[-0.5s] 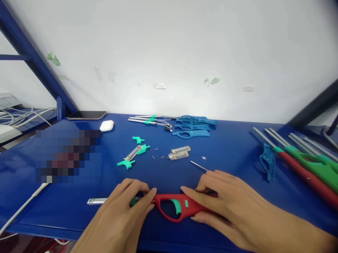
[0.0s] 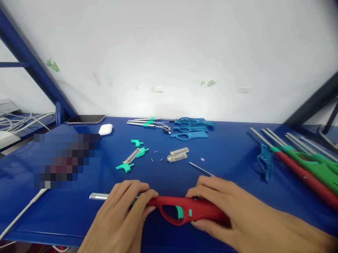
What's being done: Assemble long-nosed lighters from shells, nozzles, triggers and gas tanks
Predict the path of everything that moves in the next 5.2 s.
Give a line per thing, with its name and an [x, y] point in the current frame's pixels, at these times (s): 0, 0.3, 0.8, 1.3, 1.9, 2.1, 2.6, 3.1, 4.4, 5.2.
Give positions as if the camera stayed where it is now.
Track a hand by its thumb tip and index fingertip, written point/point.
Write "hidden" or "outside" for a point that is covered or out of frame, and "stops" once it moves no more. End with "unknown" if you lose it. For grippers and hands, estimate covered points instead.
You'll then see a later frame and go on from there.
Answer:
red long-nosed lighter: [173, 209] [178, 201] [176, 211] [176, 216] [170, 198] [169, 201] [169, 198] [168, 199] [168, 199] [164, 200]
left hand: [136, 208]/[156, 196] [143, 200]/[153, 177] [133, 214]/[157, 196] [138, 221]/[161, 205] [149, 209]/[161, 189] [146, 210]/[156, 193] [147, 201]/[162, 191] [154, 208]/[167, 193] [154, 206]/[171, 192] [160, 208]/[166, 185]
right hand: [197, 223]/[187, 199] [195, 208]/[188, 198] [199, 222]/[195, 222] [198, 235]/[184, 216] [195, 206]/[185, 193] [194, 212]/[183, 202] [192, 204]/[184, 198] [194, 198]/[186, 188] [195, 208]/[183, 194] [194, 201]/[184, 194]

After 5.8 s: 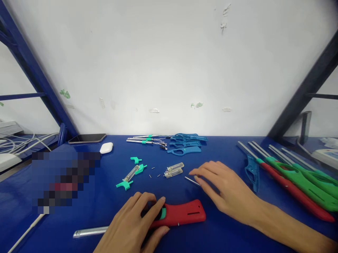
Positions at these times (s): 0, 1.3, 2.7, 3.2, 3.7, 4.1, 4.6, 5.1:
tiny screw: [158, 176] [159, 175] [194, 198] [196, 187] [196, 190] [199, 189] [196, 187] [194, 185]
right hand: [199, 179]/[190, 176] [164, 176]/[163, 175] [194, 196]/[199, 195] [194, 195]/[202, 194] [197, 195]/[200, 190] [201, 193]/[201, 184] [197, 185]/[194, 188] [196, 181]/[194, 188]

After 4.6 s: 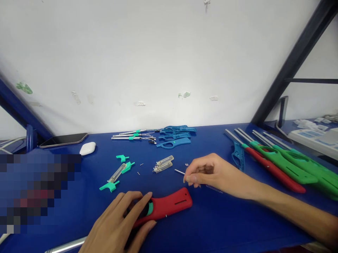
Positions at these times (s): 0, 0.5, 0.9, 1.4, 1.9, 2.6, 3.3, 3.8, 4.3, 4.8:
small screwdriver with red and purple handle: [202, 183] [202, 183] [202, 183] [202, 183] [202, 183] [202, 183] [199, 180] [196, 181] [195, 170] [204, 171]
tiny screw: [185, 180] [183, 178] [185, 184] [182, 191] [181, 191] [183, 194] stops
right hand: [185, 178]/[183, 182] [184, 175]/[183, 181] [185, 181]/[187, 178] [181, 189]/[183, 190] [184, 186]/[179, 194] [190, 196]/[180, 198] [199, 175]/[211, 178] [194, 178]/[204, 183] [191, 163]/[198, 164] [206, 155]/[198, 143]

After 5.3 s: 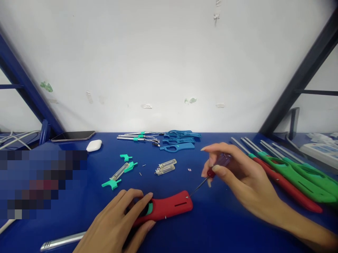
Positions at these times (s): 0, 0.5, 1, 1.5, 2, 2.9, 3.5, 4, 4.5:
small screwdriver with red and purple handle: [209, 176] [210, 178] [207, 179] [207, 180] [207, 179] [206, 180] [202, 186] [203, 190] [200, 188]
tiny screw: [187, 197] [187, 197] [187, 197] [187, 197] [187, 197] [187, 197] [191, 203] stops
left hand: [152, 221]/[153, 196] [152, 219]/[155, 195] [149, 218]/[155, 196] [150, 219]/[154, 196] [150, 218]/[155, 195] [152, 220]/[157, 197] [154, 223]/[159, 199] stops
right hand: [211, 164]/[205, 151] [214, 167]/[207, 153] [211, 171]/[203, 157] [211, 171]/[202, 156] [212, 170]/[205, 155] [208, 177]/[204, 155] [209, 181]/[190, 169] [208, 187]/[199, 172] [210, 175]/[195, 161]

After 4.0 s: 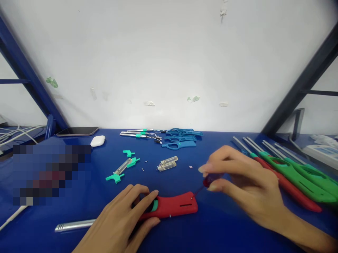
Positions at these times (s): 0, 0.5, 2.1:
right hand: [210, 182]/[202, 167] [211, 171]/[198, 157] [205, 181]/[194, 168]

